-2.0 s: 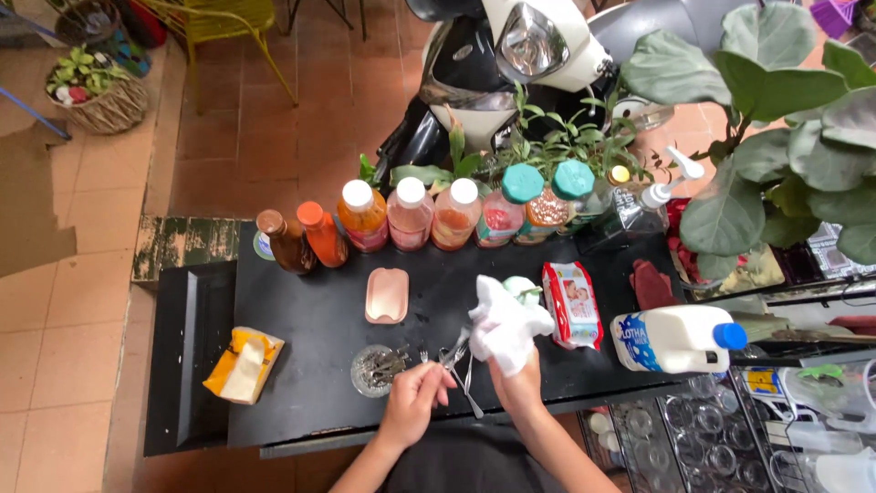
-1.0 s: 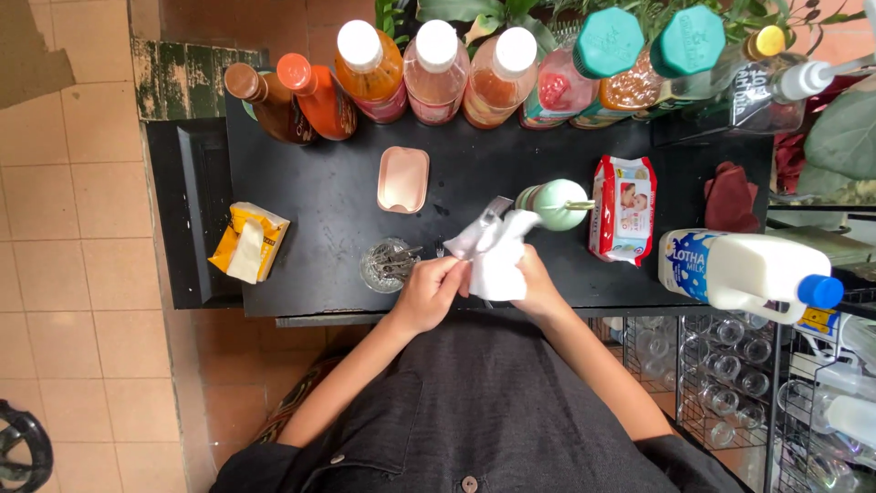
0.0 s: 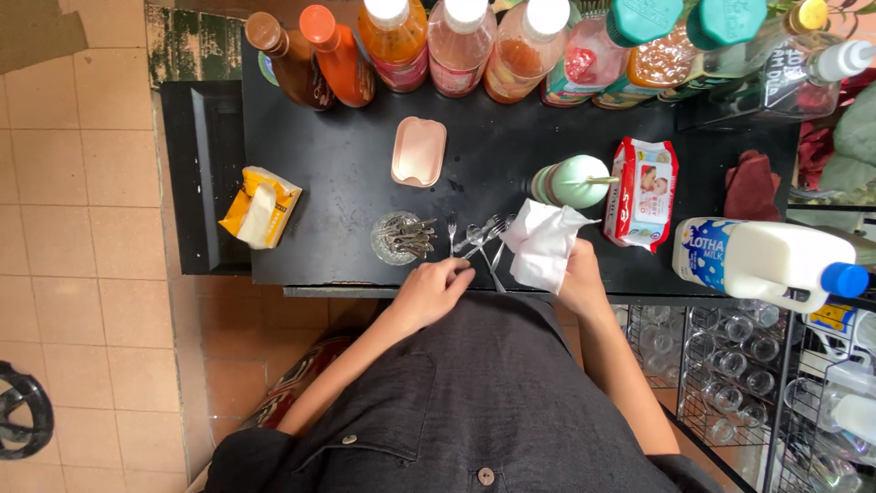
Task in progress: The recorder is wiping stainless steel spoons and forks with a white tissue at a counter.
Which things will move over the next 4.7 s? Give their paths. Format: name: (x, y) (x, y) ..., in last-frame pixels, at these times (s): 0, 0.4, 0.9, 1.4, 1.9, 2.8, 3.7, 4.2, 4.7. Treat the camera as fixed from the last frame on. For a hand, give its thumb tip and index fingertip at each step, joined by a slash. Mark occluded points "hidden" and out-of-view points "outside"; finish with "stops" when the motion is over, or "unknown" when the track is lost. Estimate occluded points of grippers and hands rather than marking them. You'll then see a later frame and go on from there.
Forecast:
white tissue: (543, 244) (537, 242) (519, 249) (495, 258) (507, 242) (531, 258) (532, 250) (498, 261) (443, 272)
small steel fork: (480, 242) (474, 263) stops
small steel spoon: hidden hidden hidden (425, 247) (461, 281) (480, 267) (478, 290) (441, 288) (403, 282)
left hand: (469, 272)/(467, 269) (410, 246)/(405, 236) (408, 242)/(404, 237) (425, 262)/(431, 254) (481, 289)/(486, 281) (486, 299)/(490, 299) (461, 295)/(480, 308) (427, 302)/(432, 300) (386, 294)/(395, 293)
right hand: (528, 261)/(527, 252) (523, 259)/(523, 247) (505, 267)/(504, 254) (483, 278)/(473, 265) (499, 259)/(489, 249) (520, 262)/(517, 250) (509, 253)/(515, 237) (479, 256)/(477, 238) (428, 274)/(424, 260)

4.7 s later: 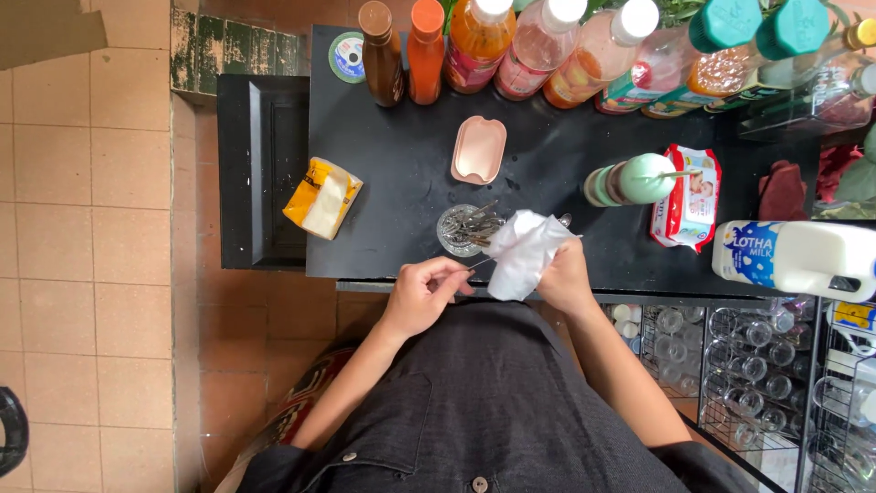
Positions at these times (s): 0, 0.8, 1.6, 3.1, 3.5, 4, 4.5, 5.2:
white tissue: (524, 252) (580, 232) (610, 237) (588, 228) (603, 226) (569, 235) (548, 239) (586, 228)
small steel spoon: (482, 263) (525, 263) (559, 252) (545, 256) (563, 272) (546, 272) (532, 266) (553, 260)
left hand: (463, 275)/(469, 275) (515, 275)/(515, 274) outside (559, 275)/(553, 279) (564, 284)/(555, 287) (554, 283)/(546, 287) (542, 270)/(536, 274) (552, 269)/(550, 266)
right hand: (508, 254)/(506, 241) (568, 236)/(568, 217) (597, 245)/(594, 233) (577, 237)/(571, 230) (586, 235)/(583, 224) (577, 248)/(570, 235) (542, 255)/(535, 246) (578, 239)/(576, 222)

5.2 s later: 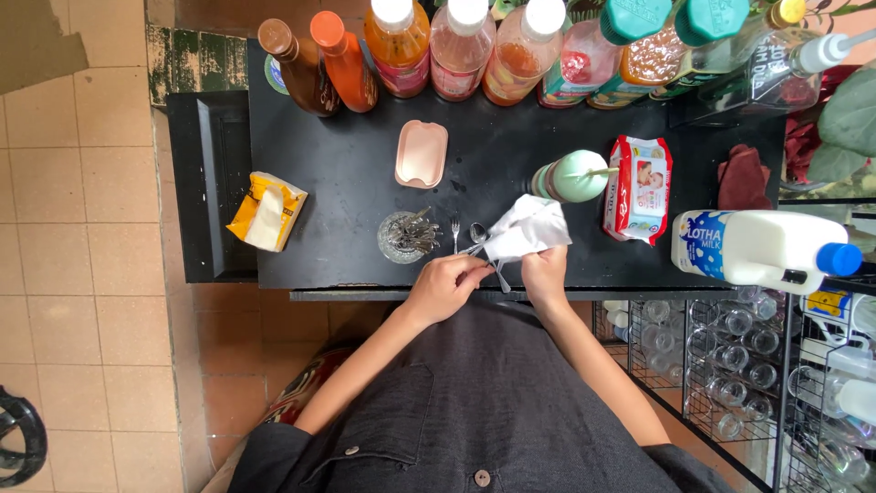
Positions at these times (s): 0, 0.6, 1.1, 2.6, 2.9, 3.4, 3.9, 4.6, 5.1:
white tissue: (528, 227) (532, 228) (539, 230) (536, 219) (538, 235) (523, 244) (518, 250) (547, 238) (556, 255)
small round-bowled steel spoon: hidden hidden hidden hidden hidden hidden (375, 236) (507, 262) (494, 254)
left hand: (487, 273)/(488, 269) (490, 272)/(493, 269) (493, 273)/(498, 278) (484, 273)/(480, 274) (465, 267)/(463, 260) (428, 226)/(426, 215) (394, 211)/(395, 209) (508, 279)/(502, 283) (522, 293)/(520, 298)
right hand: (521, 239)/(517, 222) (526, 235)/(524, 218) (531, 230)/(525, 221) (540, 218)/(531, 214) (534, 243)/(531, 230) (520, 252)/(509, 239) (514, 251)/(503, 237) (546, 233)/(540, 230) (549, 251)/(550, 239)

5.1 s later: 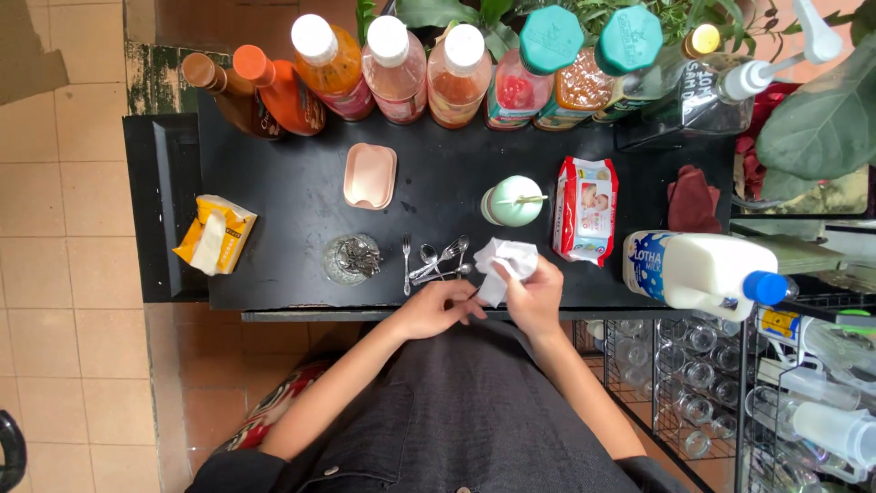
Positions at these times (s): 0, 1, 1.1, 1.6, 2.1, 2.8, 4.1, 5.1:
white tissue: (502, 267) (333, 327) (340, 319) (385, 263) (389, 246) (473, 237) (448, 250) (448, 253)
slim steel utensil: (475, 293) hidden hidden hidden (420, 309) (460, 282) (434, 270) (430, 267)
left hand: (477, 304)/(476, 308) (555, 326)/(560, 339) (563, 325)/(568, 339) (551, 326)/(569, 328) (566, 320)/(583, 325) (464, 301)/(473, 309) (434, 280)/(431, 279) (434, 279)/(427, 280)
right hand: (496, 263)/(497, 251) (351, 318)/(319, 313) (358, 312)/(331, 304) (379, 261)/(370, 252) (387, 248)/(377, 243) (477, 238)/(472, 228) (448, 249)/(445, 246) (449, 253)/(446, 248)

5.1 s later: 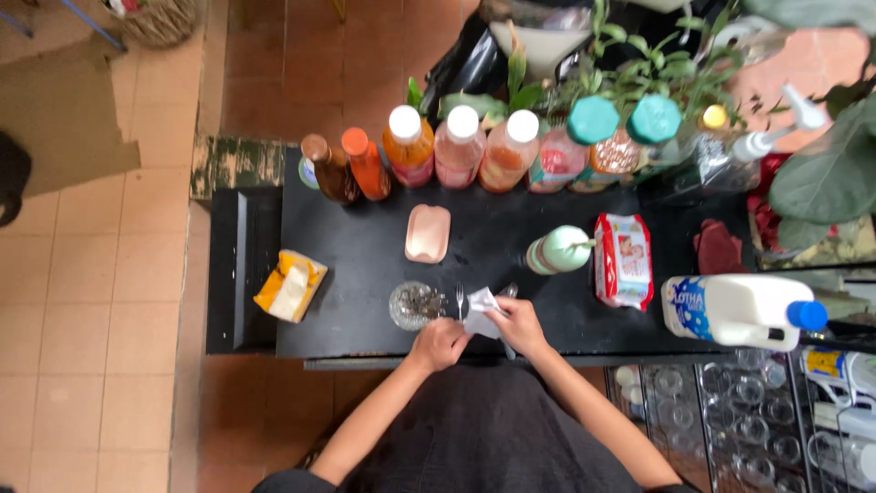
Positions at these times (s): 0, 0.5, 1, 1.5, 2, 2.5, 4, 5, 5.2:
right hand: (483, 310)/(480, 307) (480, 313)/(475, 307) (471, 330)/(470, 323) (479, 320)/(475, 309) (494, 313)/(488, 301) (479, 323)/(478, 320) (496, 306)/(491, 298) (489, 315)/(489, 311) (498, 307)/(497, 299)

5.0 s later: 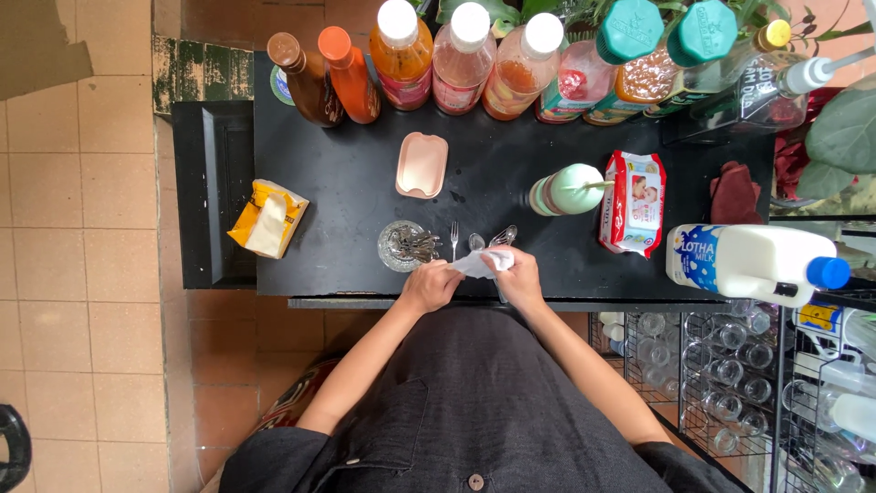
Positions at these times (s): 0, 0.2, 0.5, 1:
white tissue: (482, 263) (489, 256) (494, 257) (504, 256)
right hand: (484, 256)/(483, 252) (495, 249)/(494, 240) (500, 249)/(500, 241) (512, 244)/(514, 242)

